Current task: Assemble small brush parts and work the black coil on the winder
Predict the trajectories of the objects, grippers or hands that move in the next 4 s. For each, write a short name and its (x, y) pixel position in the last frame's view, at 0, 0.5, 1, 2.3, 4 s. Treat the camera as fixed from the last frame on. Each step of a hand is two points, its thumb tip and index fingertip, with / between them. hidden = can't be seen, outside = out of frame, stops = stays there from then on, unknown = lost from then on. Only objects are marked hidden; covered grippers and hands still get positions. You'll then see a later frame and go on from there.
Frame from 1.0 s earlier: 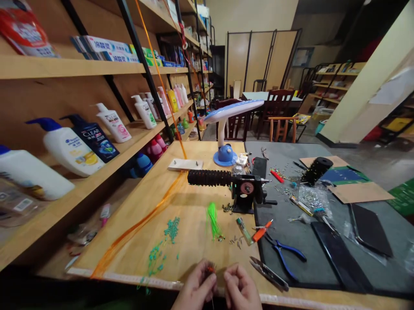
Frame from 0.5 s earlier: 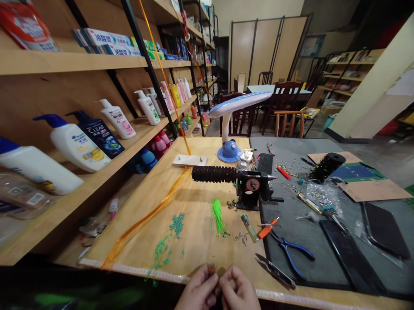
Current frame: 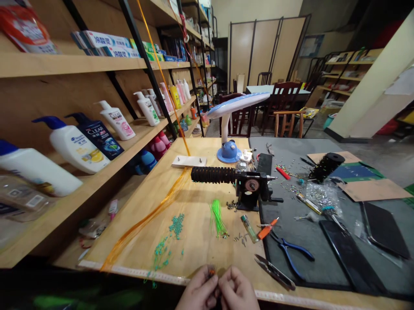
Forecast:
thin reddish-brown brush part bundle: (212, 272) (213, 275) (215, 276) (209, 285) (209, 266)
left hand: (218, 275)/(217, 274) (219, 276)/(219, 279) (221, 279)/(219, 283) (223, 284)/(217, 293) (225, 262)/(221, 270)
right hand: (218, 273)/(221, 288) (221, 271)/(221, 282) (224, 268)/(223, 277) (225, 272)/(226, 282) unknown

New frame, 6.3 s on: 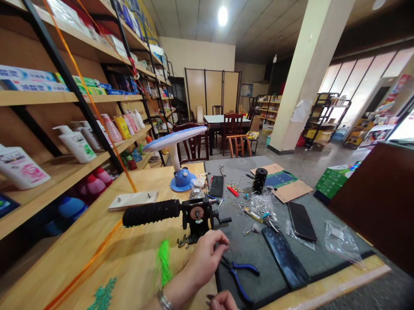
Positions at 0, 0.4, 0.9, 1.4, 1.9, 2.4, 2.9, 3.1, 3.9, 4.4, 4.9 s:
left hand: (225, 245)/(228, 249) outside outside outside outside outside outside outside outside outside outside

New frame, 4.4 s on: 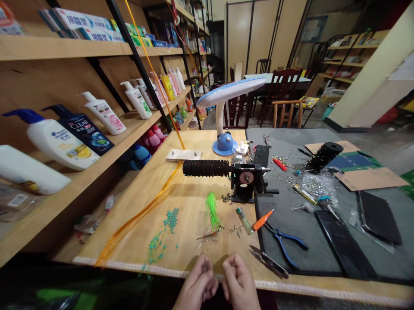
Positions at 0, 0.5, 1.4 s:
left hand: (214, 265)/(211, 275) (218, 272)/(217, 270) (213, 264)/(214, 267)
right hand: (225, 260)/(225, 272) (226, 258)/(225, 271) (215, 270)/(216, 278)

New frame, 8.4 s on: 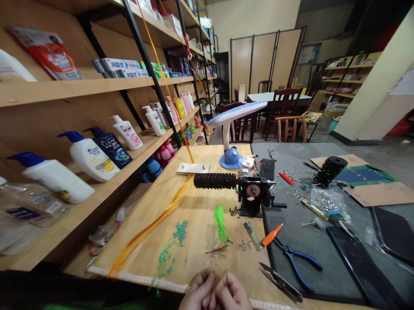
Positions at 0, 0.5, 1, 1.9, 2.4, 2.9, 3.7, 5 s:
tiny dark part with clear line: (215, 276) (215, 276) (215, 276) (215, 277) (199, 273) (220, 278) (221, 286) (221, 290)
left hand: (210, 271)/(213, 275) (209, 270)/(213, 274) (209, 271)/(212, 274) (215, 279)/(215, 277) (213, 267)/(209, 277) (223, 275)/(221, 287) (222, 285)/(218, 292) (219, 288)/(219, 298)

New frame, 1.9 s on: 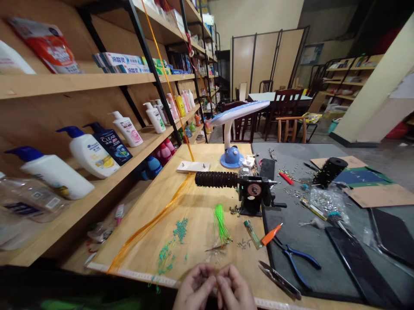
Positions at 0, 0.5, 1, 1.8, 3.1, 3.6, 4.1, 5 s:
tiny dark part with clear line: (215, 275) (200, 270) (221, 276) (221, 283) (221, 287) (223, 289) (221, 288) (219, 303)
left hand: (216, 276)/(215, 275) (214, 265)/(210, 274) (224, 273)/(222, 284) (223, 282)/(218, 289) (219, 285)/(219, 295) (220, 286)/(218, 298) (217, 286)/(213, 288) (213, 308)/outside
right hand: (219, 274)/(217, 285) (227, 278)/(225, 284) (224, 283)/(219, 275) (228, 284)/(226, 298) (225, 281)/(222, 289) (228, 277)/(226, 287) (229, 274)/(228, 285) (228, 284)/(225, 295)

